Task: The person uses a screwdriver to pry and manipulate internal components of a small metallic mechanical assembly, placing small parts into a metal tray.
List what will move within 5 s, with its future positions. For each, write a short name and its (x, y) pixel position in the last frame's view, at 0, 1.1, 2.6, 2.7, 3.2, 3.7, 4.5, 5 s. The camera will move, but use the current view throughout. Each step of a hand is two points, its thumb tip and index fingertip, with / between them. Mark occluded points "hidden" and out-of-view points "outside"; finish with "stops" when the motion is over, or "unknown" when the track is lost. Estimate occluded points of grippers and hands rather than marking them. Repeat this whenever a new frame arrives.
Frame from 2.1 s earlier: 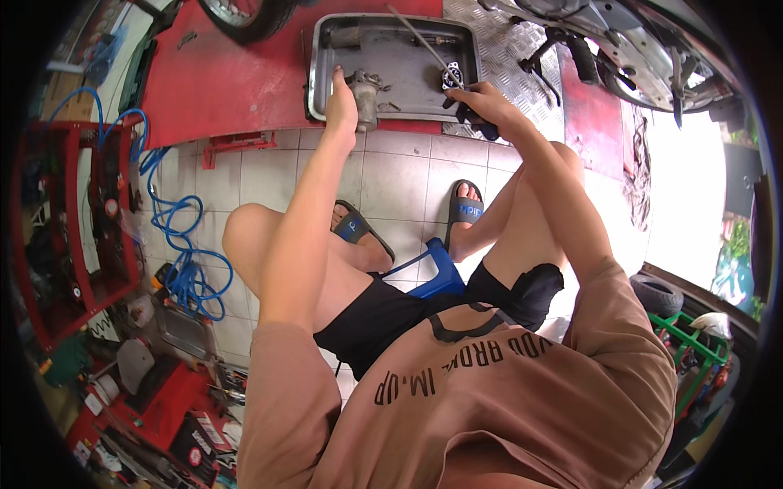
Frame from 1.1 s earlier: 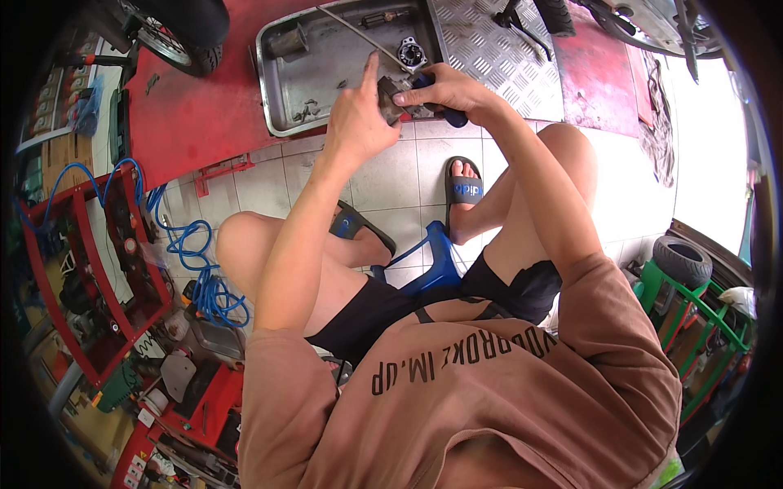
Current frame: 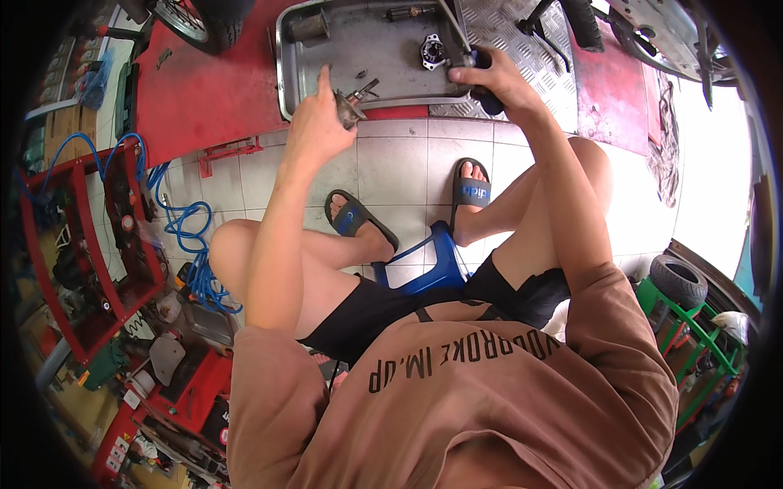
long blue-handled screwdriver: (465, 46) (407, 49) (400, 66) (399, 66) (400, 64) (417, 55) (407, 58) (421, 51)
bell-shaped metal housing: (346, 111) (380, 154) (383, 116) (384, 115) (382, 115) (379, 109) (388, 109) (394, 106)
round flanged silver casing: (458, 61) (420, 78) hidden hidden hidden hidden hidden hidden
dark pinion gear shaft: (365, 92) hidden (401, 107) (402, 106) (400, 103) (401, 80) (405, 78) (413, 76)
left hand: (352, 121)/(326, 69) (358, 177)/(355, 159) (378, 136)/(379, 79) (380, 133)/(380, 76) (383, 132)/(378, 72) (395, 128)/(384, 71) (411, 126)/(405, 72) (417, 121)/(407, 64)
right hand: (448, 75)/(452, 68) (417, 101)/(438, 68) (406, 106)/(419, 99) (408, 105)/(421, 101) (404, 99)/(420, 101) (399, 92)/(403, 84) (396, 100)/(400, 92) (401, 88)/(407, 82)

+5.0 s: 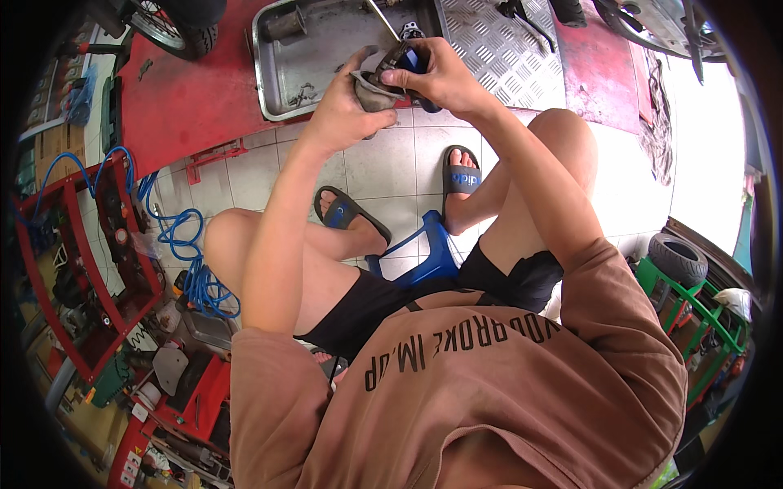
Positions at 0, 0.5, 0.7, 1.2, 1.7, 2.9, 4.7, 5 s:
long blue-handled screwdriver: (396, 39) (401, 33) (402, 34) (402, 48) (711, 120) outside outside outside
bell-shaped metal housing: (373, 98) (366, 120) (365, 105) (358, 132) (317, 194) (297, 50) hidden hidden
dark pinion gear shaft: (390, 65) (401, 72) (397, 73) (388, 76) (622, 32) (421, 29) hidden (388, 16)
left hand: (397, 111)/(384, 54) (382, 136)/(388, 105) (378, 121)/(366, 73) (376, 159)/(366, 109) (328, 213)/(298, 165) (292, 64)/(287, 39) (372, 27)/(368, 4) (369, 29)/(354, 9)
right hand: (377, 79)/(385, 72) (381, 86)/(387, 85) (378, 81)/(384, 79) (366, 103)/(382, 103) (660, 86)/(648, 87) (435, 15)/outside (385, 41)/(381, 20) (345, 53)/(341, 30)

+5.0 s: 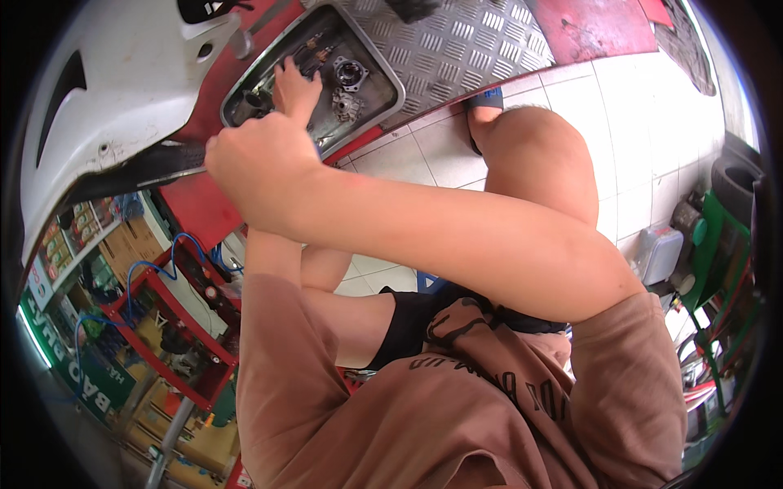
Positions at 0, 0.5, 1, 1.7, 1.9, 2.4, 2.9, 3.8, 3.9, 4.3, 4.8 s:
long blue-handled screwdriver: (196, 170) (296, 159) (314, 131) (282, 105) (242, 120) (261, 127) (278, 113) (275, 142) (275, 142) (279, 142) (291, 167)
round flanged silver casing: (346, 106) (350, 101) (332, 108) (206, 232) (187, 242) (185, 257) (179, 253) (167, 258) (166, 261) (163, 264) (168, 242)
left hand: (317, 72)/(294, 61) (369, 108)/(325, 86) (351, 116)/(316, 99) (197, 189)/(216, 166) (184, 201)/(199, 173) (188, 190)/(201, 168) (181, 178)/(199, 160) (180, 192)/(181, 187) (177, 196)/(178, 190) (177, 200)/(174, 195) (180, 184)/(178, 174)
right hand: (258, 188)/(247, 168) (250, 209)/(244, 197) (272, 188)/(262, 178) (340, 125)/(365, 101) (316, 152)/(340, 122) (313, 146)/(324, 118) (330, 142)/(353, 120) (347, 166)/(349, 138) (346, 167)/(350, 138) (349, 169)/(356, 143) (366, 184)/(363, 165)

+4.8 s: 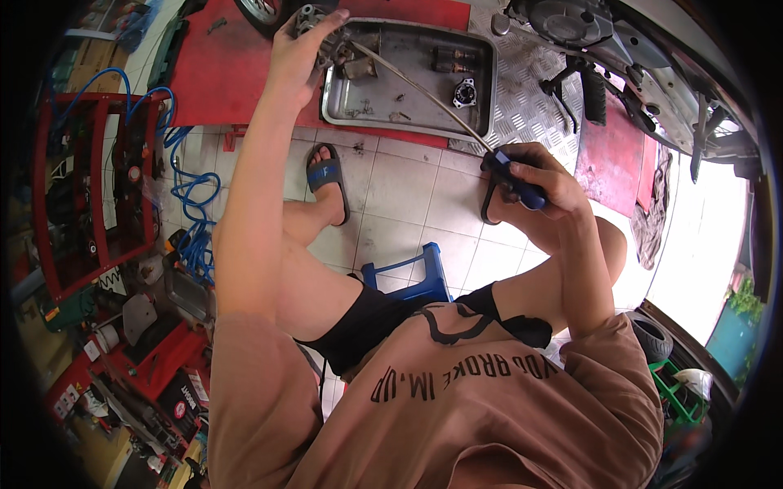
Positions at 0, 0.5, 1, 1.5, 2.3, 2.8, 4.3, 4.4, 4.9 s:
long blue-handled screwdriver: (447, 110) (436, 112) (420, 117) (418, 121) (418, 125) (417, 124) (420, 121) (422, 118) (422, 107)
round flanged silver casing: (321, 34) (329, 58) (328, 67) (326, 74) (331, 80) (332, 83) (334, 78) (336, 78) (356, 91)
left hand: (336, 22)/(331, 14) (346, 40)/(338, 42) (347, 54)/(335, 55) (342, 61)/(332, 63) (347, 67)/(338, 70) (346, 70)/(336, 72) (350, 69)/(336, 71) (351, 69)/(337, 72) (369, 67)/(362, 73)
right hand: (511, 165)/(495, 155) (484, 155)/(483, 140) (462, 146)/(463, 142) (457, 151)/(465, 139) (451, 156)/(460, 148) (449, 158)/(460, 150) (454, 149)/(454, 125) (455, 146)/(456, 119) (426, 135)/(435, 140)

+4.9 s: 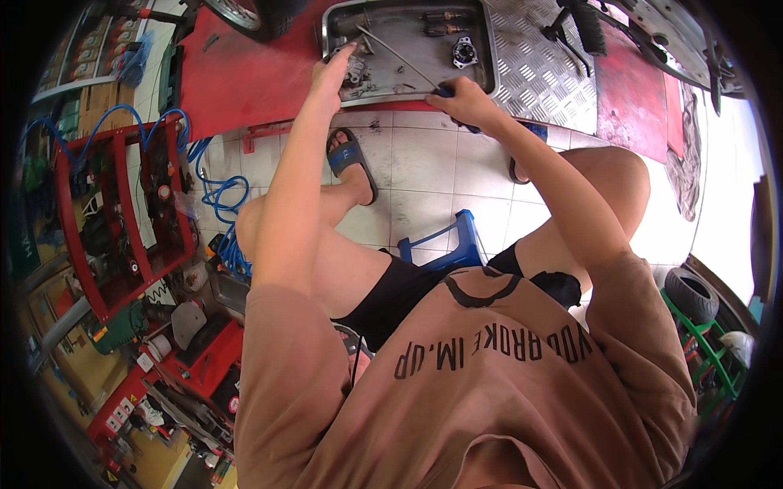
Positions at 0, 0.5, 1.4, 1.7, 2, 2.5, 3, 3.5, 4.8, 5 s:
long blue-handled screwdriver: (418, 73) (414, 54) (367, 74) (399, 71) (422, 42) (431, 47) stops
round flanged silver casing: (351, 72) (382, 72) (317, 48) (305, 35) (288, 42) (305, 32) (310, 32) (307, 31) (303, 32) (299, 32)
left hand: (357, 47)/(353, 54) (388, 52)/(382, 52) (299, 16)/(299, 17) (292, 22)/(292, 22) (284, 20)/(284, 22) (291, 10)/(300, 11) (299, 9)/(306, 13) (292, 10)/(301, 13) (287, 11)/(294, 13) (300, 9)/(298, 11)
right hand: (427, 100)/(440, 103) (406, 83)/(416, 90) (368, 90)/(377, 79) (419, 78)/(427, 81) (479, 78)/(471, 61) (495, 79)/(488, 61) (497, 78)/(490, 58) (493, 80)/(488, 62) (488, 81)/(482, 65) (499, 74)/(491, 57)

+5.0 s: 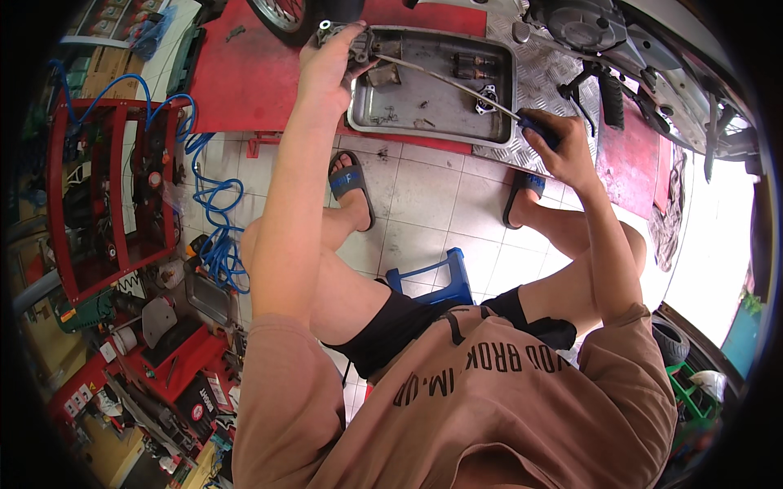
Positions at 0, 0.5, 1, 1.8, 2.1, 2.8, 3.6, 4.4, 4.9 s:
long blue-handled screwdriver: (471, 92) (464, 116) (460, 110) (444, 119) stops
round flanged silver casing: (352, 48) (353, 44) (354, 66) (353, 80) (356, 90) stops
left hand: (361, 24)/(356, 25) (360, 23)/(349, 20) (358, 45)/(350, 51) (357, 63)/(352, 69) (360, 72)/(354, 78) (366, 69)/(358, 74) stops
right hand: (530, 133)/(525, 115) (520, 157)/(507, 144) (512, 140)/(515, 127) (487, 146)/(487, 130) (485, 145)/(486, 128) (488, 145)/(489, 126) (485, 139)/(491, 124) (486, 135)/(487, 118) (485, 139)/(486, 115)

